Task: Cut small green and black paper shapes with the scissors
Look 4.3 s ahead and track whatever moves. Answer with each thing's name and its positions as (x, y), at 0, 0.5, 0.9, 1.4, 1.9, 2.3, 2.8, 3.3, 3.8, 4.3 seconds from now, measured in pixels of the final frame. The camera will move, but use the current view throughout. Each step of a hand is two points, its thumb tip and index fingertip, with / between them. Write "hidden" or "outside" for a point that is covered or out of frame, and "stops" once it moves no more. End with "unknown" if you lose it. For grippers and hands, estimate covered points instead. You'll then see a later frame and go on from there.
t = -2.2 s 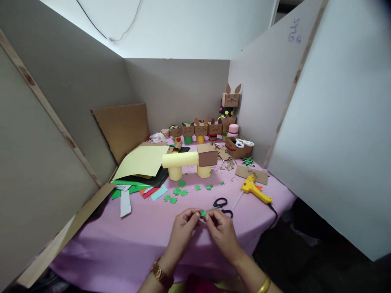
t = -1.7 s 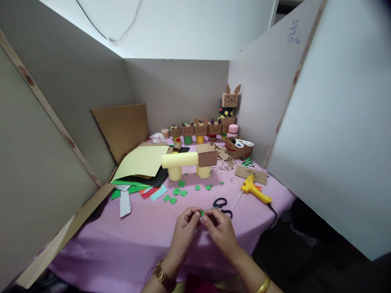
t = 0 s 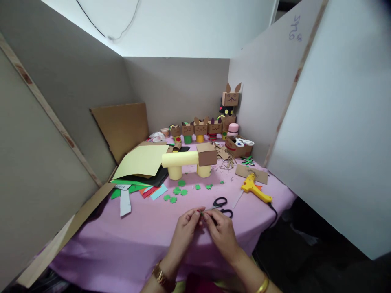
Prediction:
left hand: (201, 211)/(205, 209) (204, 215)/(205, 208) (205, 217)/(207, 208) (206, 218)/(210, 207) (205, 218)/(211, 208) (205, 219)/(210, 209) (202, 213)/(205, 216) (205, 216)/(199, 224) stops
right hand: (206, 215)/(200, 219) (206, 216)/(199, 216) (205, 215)/(202, 217) (206, 214)/(202, 216) (205, 215)/(202, 216) (208, 211)/(206, 217) (205, 212)/(205, 220) (205, 210)/(206, 220) (203, 212)/(206, 223) (205, 213)/(207, 223)

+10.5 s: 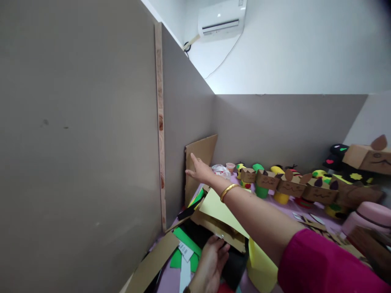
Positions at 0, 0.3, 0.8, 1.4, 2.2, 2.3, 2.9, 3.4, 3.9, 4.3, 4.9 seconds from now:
stack of colored paper with pale yellow top sheet: (221, 212) (222, 208) (226, 195) (227, 191) (227, 193) (228, 193) (228, 203) (229, 202) (229, 197) stops
left hand: (223, 240)/(219, 236) (223, 239)/(221, 232) (219, 232)/(214, 218) (208, 246)/(203, 234) (208, 238)/(207, 230) (208, 232)/(207, 225) (211, 235)/(208, 223) (210, 239)/(207, 227) (196, 242)/(193, 240) (196, 241)/(195, 241) (212, 239)/(208, 228)
right hand: (186, 171)/(192, 153) (191, 176)/(193, 163) (208, 228)/(209, 198) (218, 200)/(215, 193) (218, 210)/(215, 201) (218, 214)/(215, 205) (215, 243)/(210, 212) (215, 231)/(213, 223) (221, 218)/(217, 211) (220, 222)/(216, 215) (219, 223)/(216, 215)

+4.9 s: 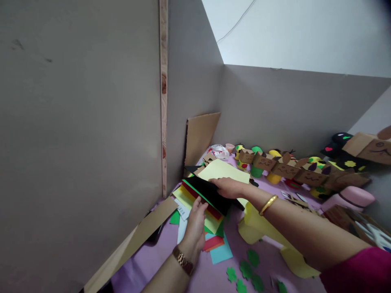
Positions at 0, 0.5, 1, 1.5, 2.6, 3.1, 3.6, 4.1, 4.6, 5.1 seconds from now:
stack of colored paper with pale yellow top sheet: (223, 173) (223, 171) (222, 170) (224, 170) (223, 169) (224, 170) (226, 172) (223, 176) (224, 181) (222, 182)
green paper sheet: (175, 218) (175, 218) (175, 218) (175, 218) (175, 218) (175, 218) (175, 218) (175, 218) (175, 218) (199, 213)
left hand: (206, 204)/(203, 196) (220, 198)/(211, 183) (210, 198)/(207, 199) (217, 201)/(217, 203) unknown
right hand: (213, 193)/(210, 186) (222, 189)/(210, 179) (223, 188)/(212, 178) (223, 187)/(212, 176) (227, 185)/(215, 174) (225, 188)/(214, 177) (225, 190)/(213, 180) (216, 196)/(210, 187) (210, 202)/(209, 197) (207, 210)/(206, 204)

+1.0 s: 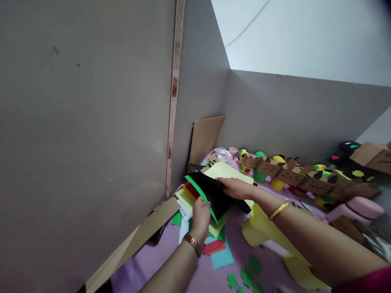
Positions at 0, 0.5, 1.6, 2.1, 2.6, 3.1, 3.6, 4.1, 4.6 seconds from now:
stack of colored paper with pale yellow top sheet: (226, 173) (227, 173) (227, 172) (228, 173) (229, 175) (226, 179) (227, 184) stops
green paper sheet: (177, 220) (177, 220) (177, 220) (177, 220) (177, 220) (177, 220) (177, 220) (202, 214) (200, 215)
left hand: (213, 201)/(210, 201) (221, 204)/(221, 205) unknown
right hand: (227, 191)/(216, 180) (227, 190)/(216, 179) (231, 188)/(219, 176) (229, 191)/(218, 180) (229, 194)/(216, 183) (219, 199)/(214, 190) (213, 205)/(212, 199) (210, 212)/(208, 206) (208, 213)/(207, 207)

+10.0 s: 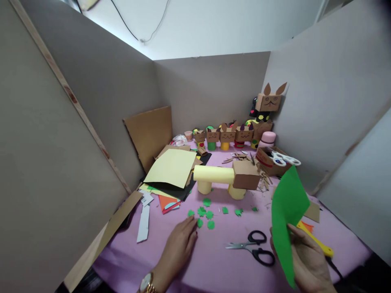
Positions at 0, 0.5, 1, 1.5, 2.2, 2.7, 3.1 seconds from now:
green paper sheet: (287, 216) (284, 214) (286, 211) (281, 211) (283, 208) (286, 212) (282, 209)
green paper clover: (191, 213) (191, 213) (191, 213) (191, 213) (191, 213) (204, 206) (203, 203)
left hand: (193, 230)/(196, 219) (204, 214)/(205, 201) (219, 204)/(221, 210) (216, 202)/(216, 204) (183, 213)/(184, 205) (204, 206)/(205, 206) (200, 200)/(201, 202)
right hand: (286, 230)/(287, 220) (281, 225)/(281, 215) (283, 221)/(283, 213) (279, 220)/(280, 212) (283, 217)/(283, 211) (284, 223)/(284, 216) (281, 220)/(280, 212)

